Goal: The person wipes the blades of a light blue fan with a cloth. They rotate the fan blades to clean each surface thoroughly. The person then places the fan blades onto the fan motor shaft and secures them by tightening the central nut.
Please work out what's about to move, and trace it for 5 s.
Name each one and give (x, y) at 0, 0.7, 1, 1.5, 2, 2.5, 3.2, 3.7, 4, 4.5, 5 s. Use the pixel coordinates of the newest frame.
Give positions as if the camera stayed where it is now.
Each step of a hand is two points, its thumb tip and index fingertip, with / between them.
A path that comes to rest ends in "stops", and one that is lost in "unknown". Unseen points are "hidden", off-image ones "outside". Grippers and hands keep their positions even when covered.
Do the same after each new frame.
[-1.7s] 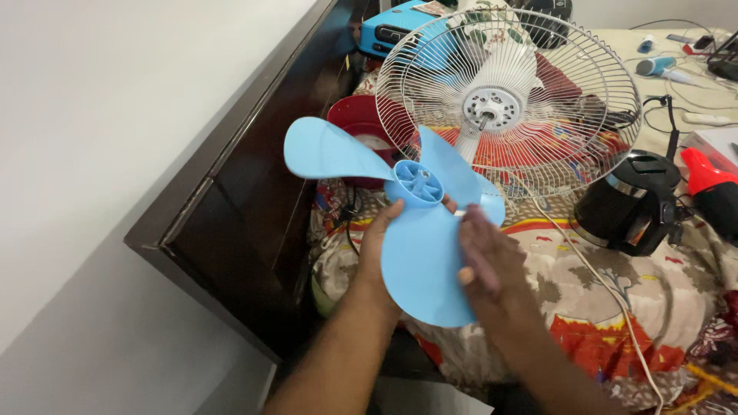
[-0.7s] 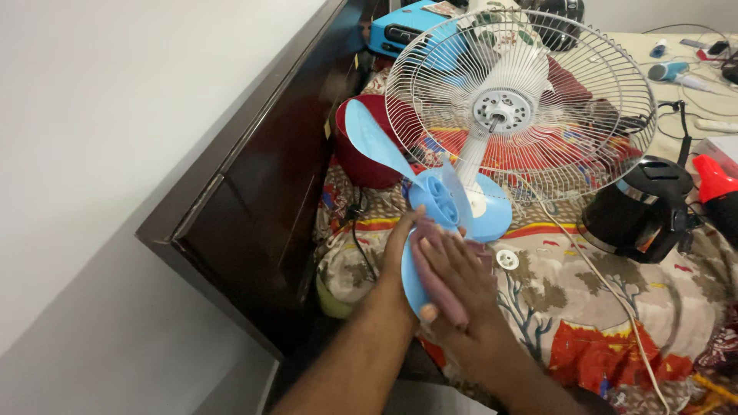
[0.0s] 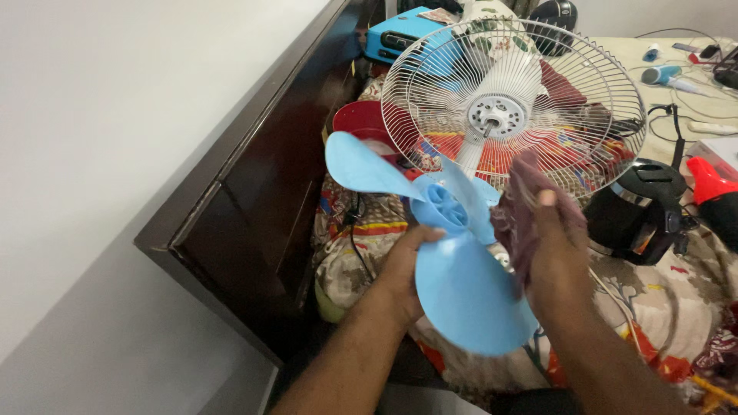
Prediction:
light blue three-blade fan propeller: (444, 207) (469, 226) (470, 230) (483, 240) (479, 229) (464, 221) (490, 229) (460, 232) (448, 236) (451, 235) (430, 202)
dusty pink cloth: (528, 217) (484, 264) (488, 257) (497, 241) (508, 222) (477, 222) (500, 227) (471, 238) (464, 245) (525, 208) (499, 229)
left hand: (440, 229)/(464, 232) (482, 265)/(467, 201) (487, 269)/(491, 205) (492, 273)/(513, 219) (481, 253)/(470, 204) (447, 212)/(461, 204) (436, 312)/(440, 261) (444, 251)/(438, 207) (430, 274)/(423, 241) (445, 270)/(443, 263) (452, 231)/(451, 206)
right hand: (537, 193)/(515, 177) (498, 228)/(483, 224) (494, 246)/(474, 238) (494, 258)/(475, 247) (494, 239)/(488, 203) (476, 250)/(473, 211) (484, 263)/(501, 204) (478, 281)/(461, 221) (477, 282)/(432, 236) (519, 215)/(512, 179) (485, 264)/(462, 217)

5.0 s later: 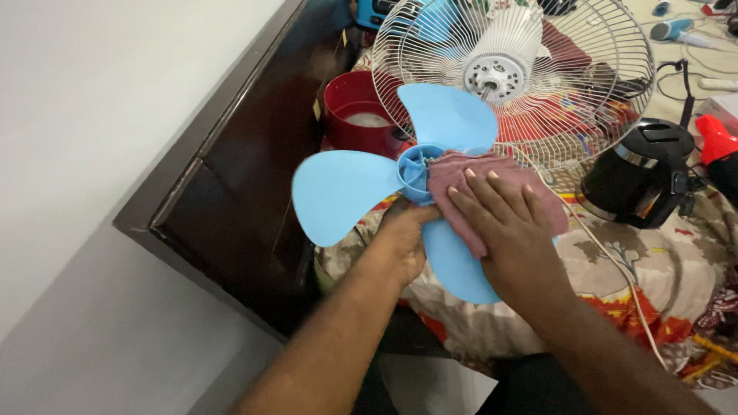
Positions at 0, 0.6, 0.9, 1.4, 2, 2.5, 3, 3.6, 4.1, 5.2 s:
light blue three-blade fan propeller: (423, 174) (446, 157) (436, 152) (432, 149) (428, 152) (418, 149) (440, 146) (457, 156) (434, 145) (461, 162)
dusty pink cloth: (494, 198) (474, 211) (480, 200) (497, 196) (489, 200) (490, 210) (487, 226) (486, 233) (478, 236) (497, 231)
left hand: (445, 203)/(445, 177) (426, 150)/(461, 164) (429, 144)/(466, 158) (434, 157)/(449, 153) (423, 157)/(453, 153) (422, 156)/(451, 163) (431, 149)/(460, 160) (443, 159)/(461, 166) (429, 159)/(447, 161) (445, 157)/(433, 163)
right hand: (479, 235)/(455, 187) (467, 255)/(440, 210) (478, 239)/(451, 205) (474, 236)/(453, 198) (469, 252)/(449, 203) (472, 262)/(448, 210) (475, 276)/(445, 228) (461, 282)/(436, 234) (454, 280)/(438, 239) (491, 246)/(506, 191)

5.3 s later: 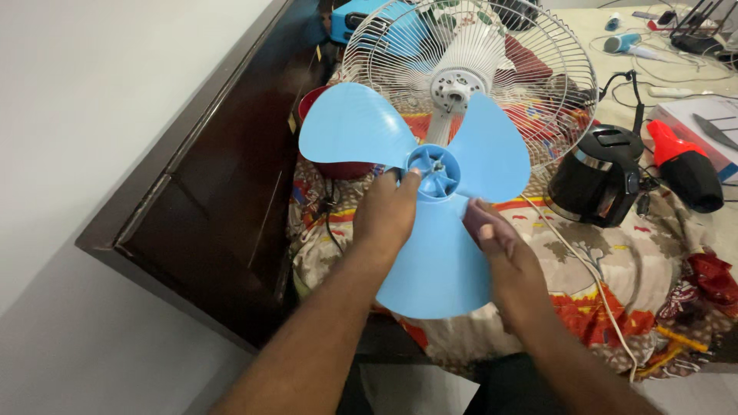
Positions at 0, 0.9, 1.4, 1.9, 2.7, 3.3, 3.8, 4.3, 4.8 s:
light blue three-blade fan propeller: (432, 173) (437, 175) (444, 205) (434, 209) (401, 203) (396, 206) (384, 198) (392, 201) (406, 165)
dusty pink cloth: (481, 224) (448, 220) (521, 157) (469, 178) (474, 173) (494, 156) (484, 159) (532, 174) (566, 148)
left hand: (416, 171)/(407, 182) (417, 170)/(406, 176) (425, 194)/(415, 194) (420, 185)/(404, 196) (390, 176)/(374, 186) (380, 176)/(369, 193) (363, 172)/(361, 182) (371, 175)/(365, 182) (415, 163)/(383, 113)
right hand: (483, 228)/(480, 202) (434, 272)/(422, 220) (517, 174)/(516, 137) (471, 199)/(469, 159) (489, 188)/(471, 152) (496, 185)/(496, 141) (486, 187)/(478, 136) (510, 191)/(517, 142) (533, 160)/(553, 109)

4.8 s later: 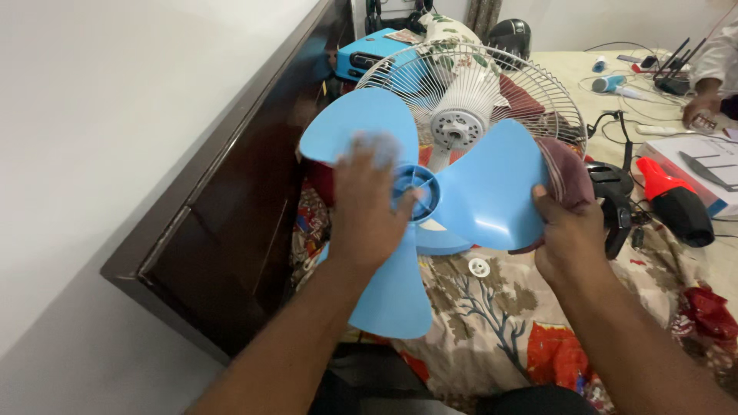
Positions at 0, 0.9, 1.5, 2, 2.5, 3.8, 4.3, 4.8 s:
light blue three-blade fan propeller: (412, 194) (365, 190) (367, 190) (385, 213) (377, 209) (401, 231) stops
dusty pink cloth: (563, 182) (463, 152) (463, 140) (456, 147) (457, 157) (468, 175) (453, 189) (470, 184)
left hand: (422, 194)/(392, 147) (396, 157)/(385, 158) (395, 158)/(383, 157) (421, 222)/(391, 180) (405, 224)/(387, 177) (439, 248)/(419, 190) (434, 243)/(402, 153) (437, 249)/(400, 141)
right hand: (532, 192)/(549, 146) (446, 193)/(425, 154) (461, 183)/(449, 134) (463, 188)/(445, 138) (457, 195)/(437, 149) (454, 208)/(432, 161) (439, 234)/(412, 206) (459, 216)/(434, 181)

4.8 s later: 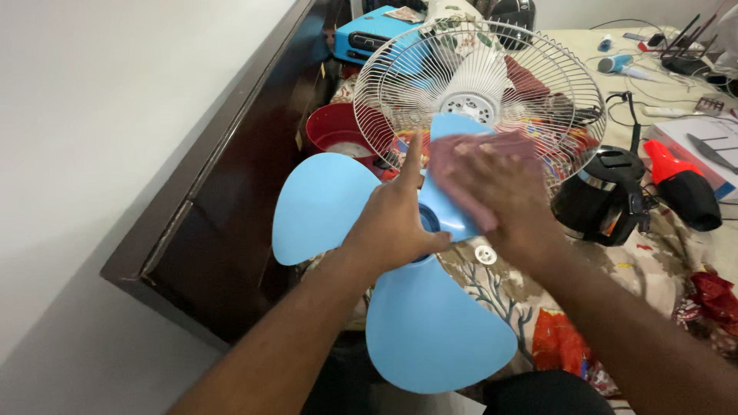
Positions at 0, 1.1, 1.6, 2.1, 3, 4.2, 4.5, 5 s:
light blue three-blade fan propeller: (413, 228) (390, 225) (401, 184) (369, 192) (406, 180) (439, 221) (441, 223) (437, 232)
dusty pink cloth: (482, 175) (510, 218) (524, 231) (489, 257) (450, 224) (496, 187) (475, 187) (477, 187)
left hand: (448, 242)/(410, 130) (425, 246)/(419, 159) (463, 242)/(455, 233) (366, 201)/(405, 200) (403, 191)/(403, 186) (424, 222)/(418, 231) (425, 227)/(423, 232) (420, 232)/(417, 236)
right hand: (470, 207)/(444, 172) (505, 204)/(497, 183) (521, 215)/(520, 198) (489, 247)/(489, 224) (452, 241)/(453, 201) (482, 169)/(467, 149) (458, 193)/(444, 170) (462, 197)/(454, 167)

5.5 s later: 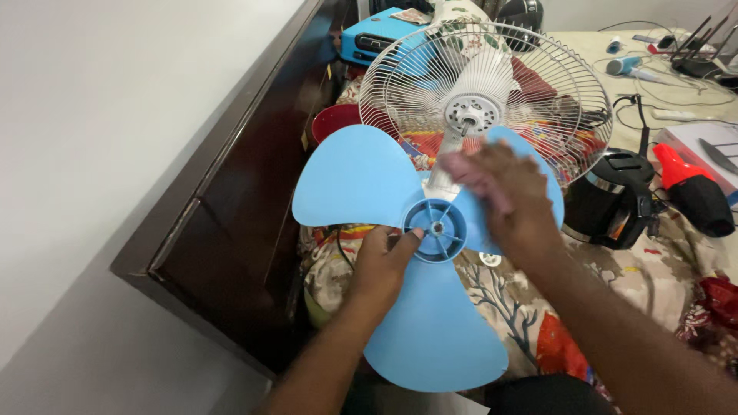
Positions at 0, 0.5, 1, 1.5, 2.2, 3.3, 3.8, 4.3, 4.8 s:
light blue three-blade fan propeller: (435, 231) (436, 237) (431, 240) (429, 243) (427, 232) (424, 237) (430, 246) (429, 247) (409, 236)
dusty pink cloth: (480, 181) (490, 165) (501, 164) (507, 168) (473, 202) (496, 180) (503, 181) (495, 192) (522, 222)
left hand: (417, 234)/(416, 235) (421, 238)/(422, 244) (416, 243)/(417, 245) (414, 244)/(415, 246) (412, 236)/(411, 235) (408, 240)/(408, 238) (414, 247)/(416, 253) (413, 250)/(414, 252) (398, 241)/(399, 238)
right hand: (481, 187)/(462, 160) (490, 175)/(485, 146) (504, 175)/(497, 147) (508, 181)/(505, 144) (468, 227)/(443, 186) (490, 195)/(485, 158) (485, 198)/(472, 167) (484, 222)/(461, 190) (504, 218)/(529, 179)

